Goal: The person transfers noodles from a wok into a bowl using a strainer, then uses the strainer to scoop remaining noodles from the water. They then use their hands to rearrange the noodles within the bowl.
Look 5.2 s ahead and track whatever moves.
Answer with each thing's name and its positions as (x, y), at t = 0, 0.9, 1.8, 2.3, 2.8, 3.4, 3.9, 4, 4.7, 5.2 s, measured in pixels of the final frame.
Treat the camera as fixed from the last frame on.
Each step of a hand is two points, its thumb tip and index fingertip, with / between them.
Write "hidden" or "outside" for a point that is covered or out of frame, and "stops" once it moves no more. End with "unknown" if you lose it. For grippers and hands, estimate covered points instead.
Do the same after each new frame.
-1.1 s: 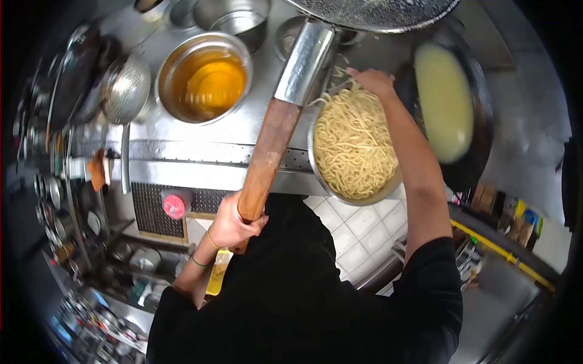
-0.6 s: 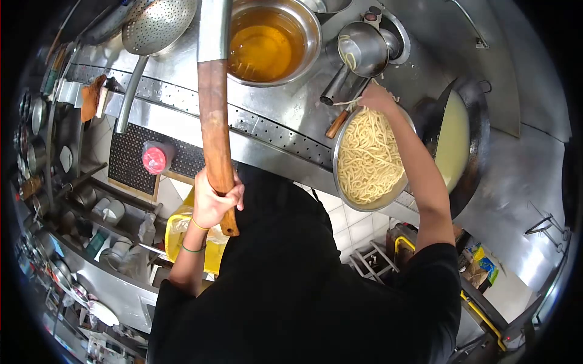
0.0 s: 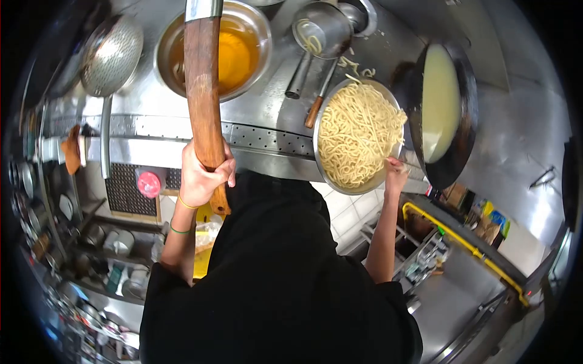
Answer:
mesh strainer with wooden handle: (202, 22) (259, 67) (378, 101) (347, 121) (287, 56) (351, 93) (335, 95) (329, 90) (383, 87) (427, 126)
left hand: (229, 160)/(225, 155) (272, 198)/(270, 193) (355, 243)/(351, 235) (341, 252)/(336, 244) (291, 209)/(292, 203) (309, 194)/(314, 186) (295, 200)/(299, 192) (295, 198)/(298, 191) (366, 211)/(369, 203) (417, 208)/(417, 204)
right hand: (386, 161)/(388, 156) (396, 151)/(403, 145) (357, 186)/(356, 183) (394, 178)/(399, 170) (367, 186)/(364, 185) (373, 193)/(377, 188) (359, 191)/(361, 183) (357, 197)/(358, 190) (381, 176)/(380, 176) (381, 212)/(378, 213)

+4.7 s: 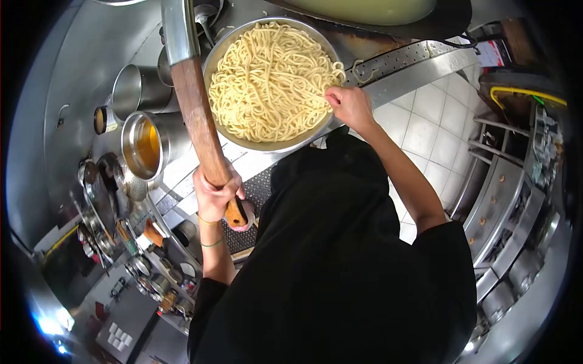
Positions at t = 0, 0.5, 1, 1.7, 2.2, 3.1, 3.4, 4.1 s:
mesh strainer with wooden handle: (185, 61) outside (364, 4) (355, 1) stops
small steel saucepan: (166, 66) (166, 66) (166, 66) (175, 64) (172, 48) (156, 75) (167, 68) (176, 74)
left hand: (238, 174)/(230, 166) (350, 98)/(343, 93) (413, 59)/(409, 65) (181, 108)/(172, 111) (183, 111)/(178, 108) (183, 104)/(183, 103) (177, 99)/(183, 97) (210, 46)/(211, 46)
right hand: (330, 93)/(330, 93) (417, 124)/(417, 128) (405, 161)/(408, 155) (368, 156)/(368, 143) (330, 172)/(329, 159) (360, 120)/(354, 117) (339, 94)/(338, 93) (314, 124)/(310, 130)

